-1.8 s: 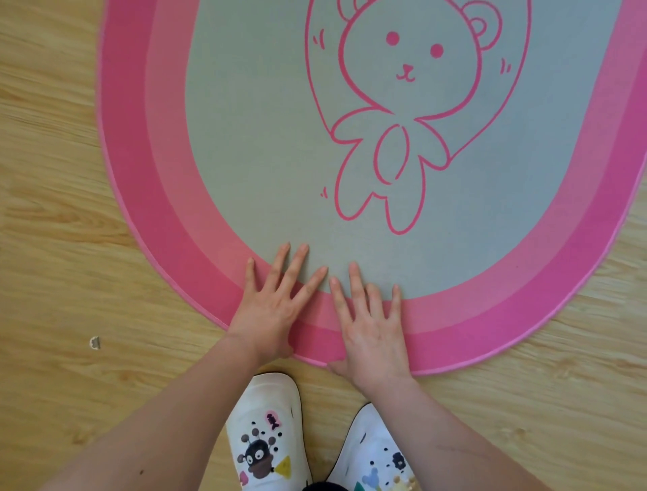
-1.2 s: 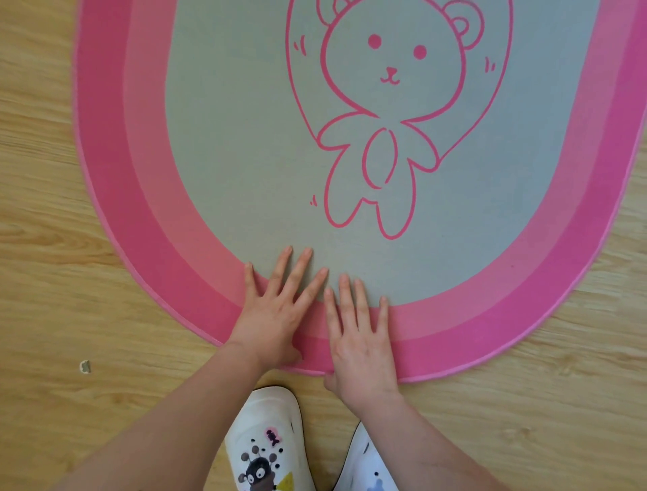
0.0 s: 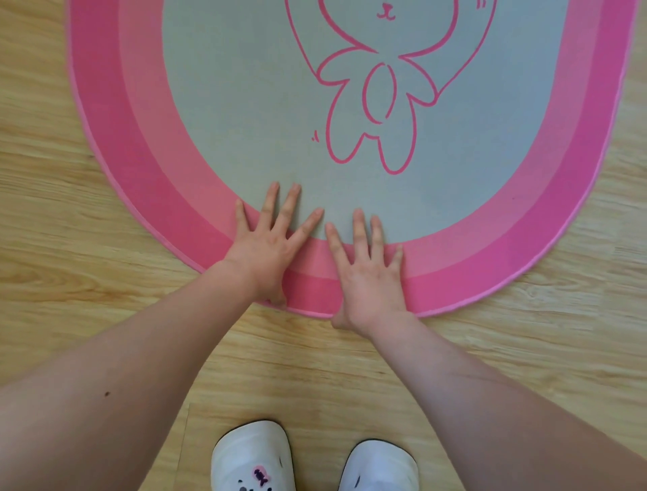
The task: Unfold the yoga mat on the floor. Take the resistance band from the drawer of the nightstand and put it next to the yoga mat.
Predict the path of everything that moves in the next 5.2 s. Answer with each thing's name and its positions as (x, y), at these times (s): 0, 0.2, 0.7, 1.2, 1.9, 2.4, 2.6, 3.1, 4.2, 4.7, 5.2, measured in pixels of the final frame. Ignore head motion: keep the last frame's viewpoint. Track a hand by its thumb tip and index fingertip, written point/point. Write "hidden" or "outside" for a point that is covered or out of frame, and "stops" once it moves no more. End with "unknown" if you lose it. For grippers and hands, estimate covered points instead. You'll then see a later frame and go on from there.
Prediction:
pink and grey oval yoga mat: (354, 127) (355, 111) outside stops
left hand: (287, 301)/(317, 203) (296, 294)/(318, 204) (311, 295)/(312, 185) unknown
right hand: (331, 313)/(333, 218) (331, 301)/(334, 218) (354, 272)/(345, 184) unknown

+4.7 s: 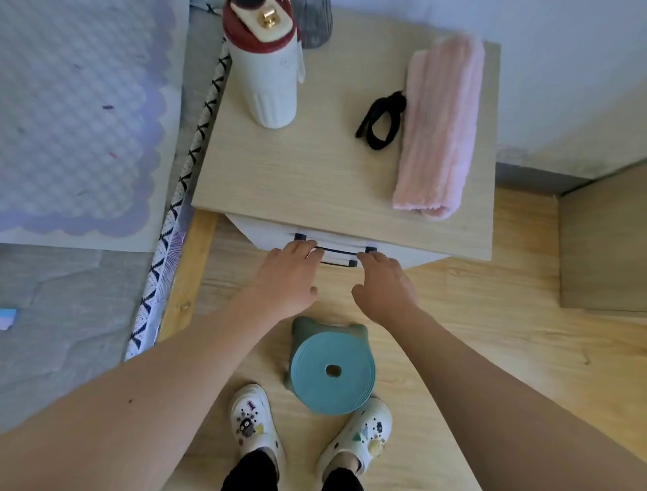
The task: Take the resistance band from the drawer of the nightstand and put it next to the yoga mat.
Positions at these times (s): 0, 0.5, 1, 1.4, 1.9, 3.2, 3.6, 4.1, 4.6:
white drawer with black handle: (336, 246) (338, 247) (333, 272) (329, 291) (335, 296) stops
blue figure-eight resistance band: hidden hidden (340, 255) (340, 255) (322, 278) (392, 302) outside hidden hidden
left hand: (320, 279)/(323, 238) (317, 282)/(318, 238) (309, 331)/(312, 287) (299, 361)/(306, 329) (301, 288)/(290, 272) (313, 249)/(342, 217) unknown
right hand: (364, 282)/(359, 252) (357, 288)/(356, 246) (353, 341)/(348, 299) (345, 379)/(338, 342) (362, 302)/(354, 293) (512, 377)/(523, 345) outside unknown

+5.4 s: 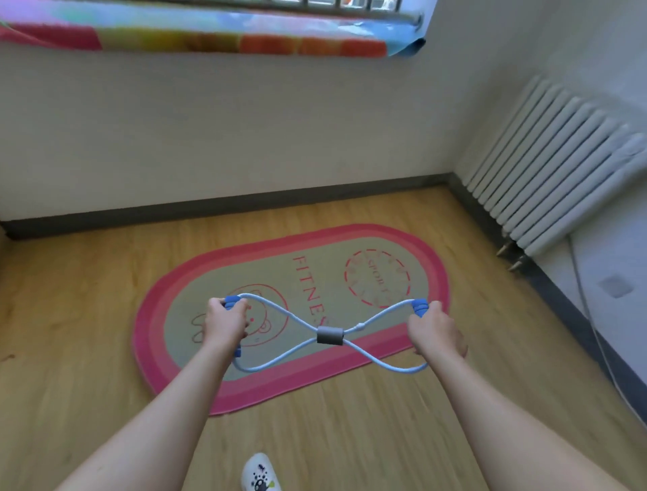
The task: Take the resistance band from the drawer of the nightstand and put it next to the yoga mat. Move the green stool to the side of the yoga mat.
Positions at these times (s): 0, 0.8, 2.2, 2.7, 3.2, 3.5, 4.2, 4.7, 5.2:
blue figure-eight resistance band: (330, 335) (383, 356) (358, 395) (360, 399) (360, 399) hidden hidden hidden hidden
left hand: (240, 298)/(233, 302) (332, 347)/(321, 352) (323, 398)/(311, 393) (336, 368)/(326, 356) (299, 398)/(277, 373) outside unknown
right hand: (424, 317)/(428, 314) (425, 333)/(425, 328) (387, 378)/(386, 367) (356, 355)/(349, 351) (312, 348)/(294, 338) (178, 445)/(147, 437) outside unknown

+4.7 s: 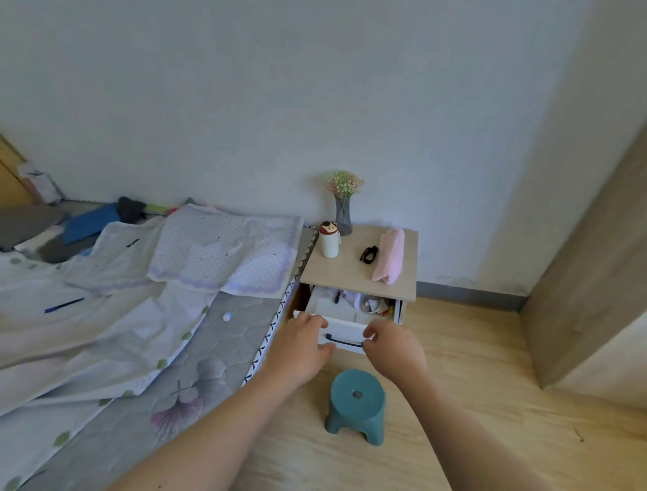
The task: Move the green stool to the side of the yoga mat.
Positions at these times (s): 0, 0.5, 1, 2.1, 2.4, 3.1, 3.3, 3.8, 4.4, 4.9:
white drawer with black handle: (350, 319) (350, 319) (350, 319) (354, 311) stops
small teal-green round stool: (357, 400) (357, 400) (357, 400) (357, 400) (357, 400) (357, 400) (357, 400) (357, 400) (360, 391) (366, 377)
left hand: (335, 338)/(327, 318) (340, 287)/(336, 266) (319, 294)/(327, 274) (338, 312)/(341, 297) (339, 311)/(340, 291) (344, 319)/(340, 306) (344, 339)/(337, 327) (346, 385)/(331, 379) (352, 378)/(341, 375) (356, 367)/(347, 361)
right hand: (372, 338)/(365, 329) (375, 295)/(370, 291) (359, 286)/(358, 283) (362, 312)/(366, 303) (363, 314)/(368, 296) (363, 327)/(367, 315) (369, 352)/(375, 342) (374, 396)/(390, 394) (369, 382)/(381, 386) (377, 372)/(393, 371)

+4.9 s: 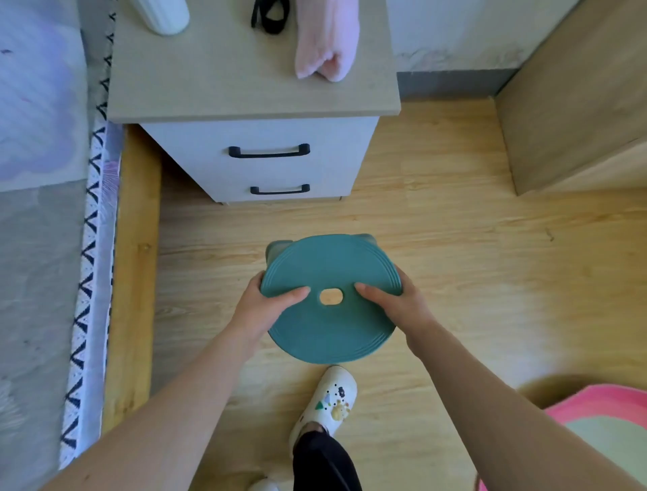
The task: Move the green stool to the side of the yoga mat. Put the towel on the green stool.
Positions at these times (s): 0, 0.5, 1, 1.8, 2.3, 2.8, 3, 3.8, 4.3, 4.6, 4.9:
small teal-green round stool: (331, 297) (375, 490) outside outside outside stops
left hand: (309, 291)/(287, 274) (347, 480)/(316, 430) outside outside outside unknown
right hand: (354, 288)/(375, 264) (413, 482)/(429, 433) outside outside outside unknown

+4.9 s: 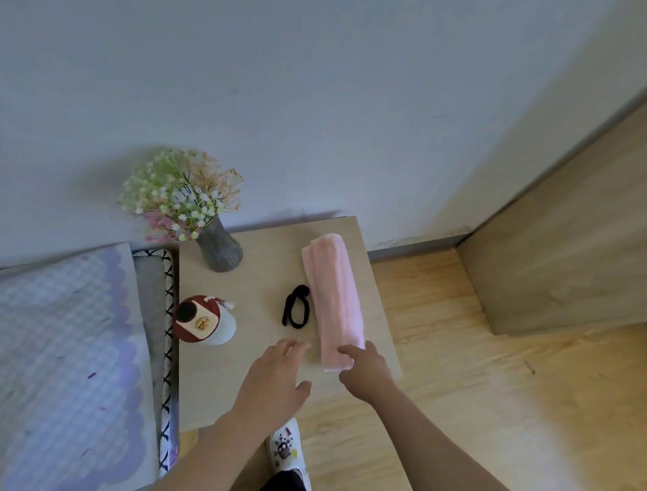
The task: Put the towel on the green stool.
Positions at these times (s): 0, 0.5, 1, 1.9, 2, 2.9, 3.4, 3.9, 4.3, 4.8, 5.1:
pink towel: (335, 300) (350, 302) (513, 417) outside outside outside hidden hidden outside outside outside
left hand: (311, 374)/(311, 335) (331, 364)/(329, 323) outside/(576, 463) unknown
right hand: (348, 372)/(337, 345) (374, 353)/(369, 330) (636, 452)/(585, 401) outside outside unknown

